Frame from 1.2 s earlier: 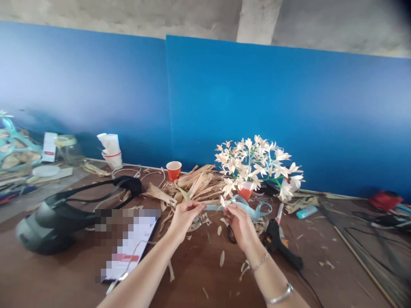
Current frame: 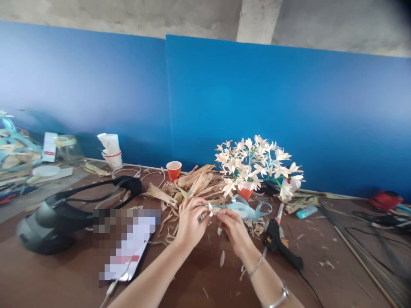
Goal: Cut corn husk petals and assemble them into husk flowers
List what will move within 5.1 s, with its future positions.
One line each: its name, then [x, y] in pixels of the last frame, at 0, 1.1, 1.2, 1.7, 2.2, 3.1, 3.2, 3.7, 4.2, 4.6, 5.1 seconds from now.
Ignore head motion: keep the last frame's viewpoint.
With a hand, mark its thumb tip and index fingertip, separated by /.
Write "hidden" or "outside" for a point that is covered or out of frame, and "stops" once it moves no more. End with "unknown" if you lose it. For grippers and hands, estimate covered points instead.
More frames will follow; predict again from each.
small husk flower: [211, 210] [211, 214] [211, 214] [213, 213] [214, 214] [216, 218] [217, 217] [213, 211] [217, 210] [212, 208] [212, 204]
black hot glue gun: [279, 242] [279, 242] [279, 242] [279, 242] [279, 242] [279, 242] [279, 242] [279, 242] [279, 242] [279, 242] [278, 233]
left hand: [208, 212]/[210, 214] [210, 216]/[214, 218] [210, 215]/[214, 218] [211, 213]/[213, 217] [215, 216]/[216, 222] [214, 216]/[215, 219] [213, 215]/[214, 217] [210, 212]/[209, 216] [213, 215]/[215, 215] [212, 212]/[211, 215] [217, 212]/[214, 214]
right hand: [218, 214]/[218, 218] [218, 222]/[213, 223] [218, 221]/[213, 220] [223, 210]/[221, 217] [221, 212]/[220, 216] [221, 214]/[220, 220] [222, 212]/[219, 218] [215, 219]/[212, 221] [223, 216]/[219, 218] [240, 220]/[241, 227] [283, 242]/[281, 233]

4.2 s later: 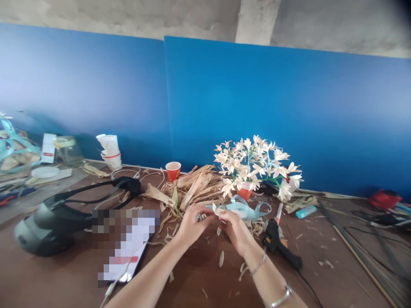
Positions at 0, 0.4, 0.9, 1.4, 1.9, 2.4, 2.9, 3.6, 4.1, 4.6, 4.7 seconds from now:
black hot glue gun: [277, 242] [277, 242] [277, 233] [229, 226] [229, 225] [230, 225] [230, 226] [239, 225] [272, 233] [275, 237] [275, 237]
cut husk petal: [218, 231] [218, 231] [218, 231] [218, 231] [218, 231] [218, 231] [218, 231] [218, 231] [218, 231] [218, 230] [221, 220]
right hand: [222, 216]/[218, 218] [239, 220]/[240, 227] [282, 242]/[281, 233] [231, 227]/[233, 231] [231, 228]/[233, 231] [232, 229]/[233, 231] [233, 229]/[234, 232] [244, 230]/[243, 228] [279, 241]/[277, 234] [224, 229]/[223, 231] [226, 224]/[224, 228]

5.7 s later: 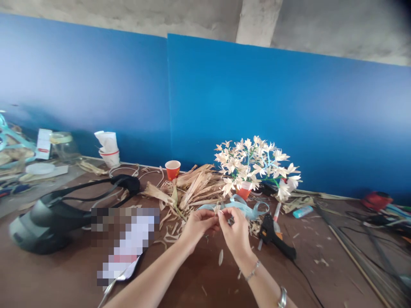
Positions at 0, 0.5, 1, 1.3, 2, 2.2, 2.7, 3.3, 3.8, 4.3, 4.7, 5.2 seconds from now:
right hand: [221, 212]/[222, 216] [222, 214]/[223, 218] [222, 215]/[223, 219] [222, 216]/[222, 219] [223, 217]/[222, 220] [223, 217]/[223, 221] [223, 217]/[222, 220] [222, 215]/[223, 219] [223, 216]/[222, 220] [223, 217]/[222, 220] stops

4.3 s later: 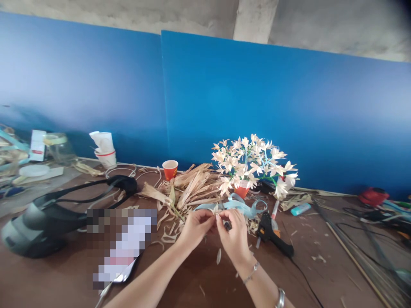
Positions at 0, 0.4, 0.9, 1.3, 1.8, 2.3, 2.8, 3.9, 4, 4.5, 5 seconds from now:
small husk flower: [216, 210] [216, 210] [216, 211] [217, 215] [218, 217] [218, 218] [216, 215] [218, 223] [218, 223] [211, 213] [204, 205]
left hand: [219, 217]/[216, 223] [220, 217]/[217, 223] [220, 218]/[217, 223] [217, 218]/[217, 223] [218, 220]/[218, 219] [215, 221]/[217, 223] [212, 219]/[214, 222] [218, 225]/[219, 233] [219, 226]/[219, 234] [213, 217]/[210, 222] [208, 210]/[205, 214]
right hand: [221, 217]/[220, 219] [221, 217]/[220, 220] [222, 219]/[219, 221] [228, 218]/[225, 225] [221, 218]/[223, 230] [221, 218]/[222, 227] [222, 224]/[219, 225] [223, 219]/[222, 226] [223, 219]/[222, 225] [235, 213]/[231, 213] [236, 228]/[233, 222]

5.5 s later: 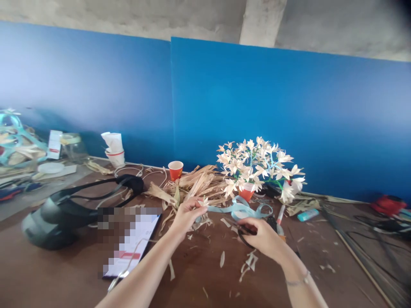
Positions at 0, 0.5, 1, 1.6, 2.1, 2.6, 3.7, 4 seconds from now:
small husk flower: [204, 204] [210, 213] [207, 206] [209, 211] [207, 208] [219, 222] stops
black-handled scissors: [244, 230] [229, 236] [234, 223] [237, 229] [237, 236] hidden hidden hidden
left hand: [206, 208]/[202, 213] [212, 219]/[210, 221] [209, 210]/[206, 215] [210, 213]/[211, 215] [211, 211]/[211, 214] [215, 223]/[218, 224] [219, 220]/[219, 226] [219, 221]/[219, 226]
right hand: [241, 235]/[236, 224] [232, 239]/[221, 232] [239, 231]/[234, 220] [240, 234]/[240, 224] [241, 225]/[238, 223] [225, 225]/[225, 231] [224, 223]/[225, 233] [222, 227]/[224, 234]

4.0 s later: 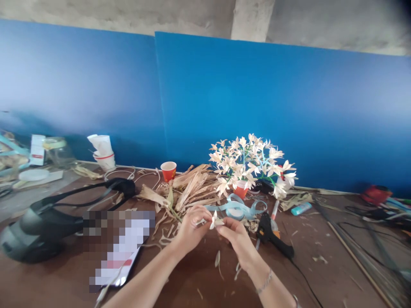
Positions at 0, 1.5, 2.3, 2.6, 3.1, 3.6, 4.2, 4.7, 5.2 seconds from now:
small husk flower: [215, 221] [199, 215] [199, 218] [199, 218] [199, 218] [199, 218] [199, 218] hidden hidden
black-handled scissors: hidden [233, 235] [230, 232] [234, 229] [237, 227] [246, 234] [244, 222] [230, 224] [230, 221]
large dried corn husk piece: [154, 196] [154, 196] [154, 193] [157, 192] [161, 183] [172, 191] [160, 192] [195, 208] [212, 221]
left hand: [213, 220]/[213, 226] [203, 216]/[204, 213] [165, 194]/[168, 191] [167, 195]/[171, 192] [158, 195]/[163, 180] [180, 198]/[183, 192] [164, 188]/[164, 195] [206, 218]/[217, 212] [211, 223]/[211, 219]
right hand: [216, 227]/[218, 233] [235, 224]/[233, 225] [235, 234]/[235, 224] [238, 233]/[235, 224] [245, 233]/[238, 221] [242, 239]/[239, 238] [239, 231]/[237, 223] [220, 222]/[222, 215] [219, 224]/[225, 214]

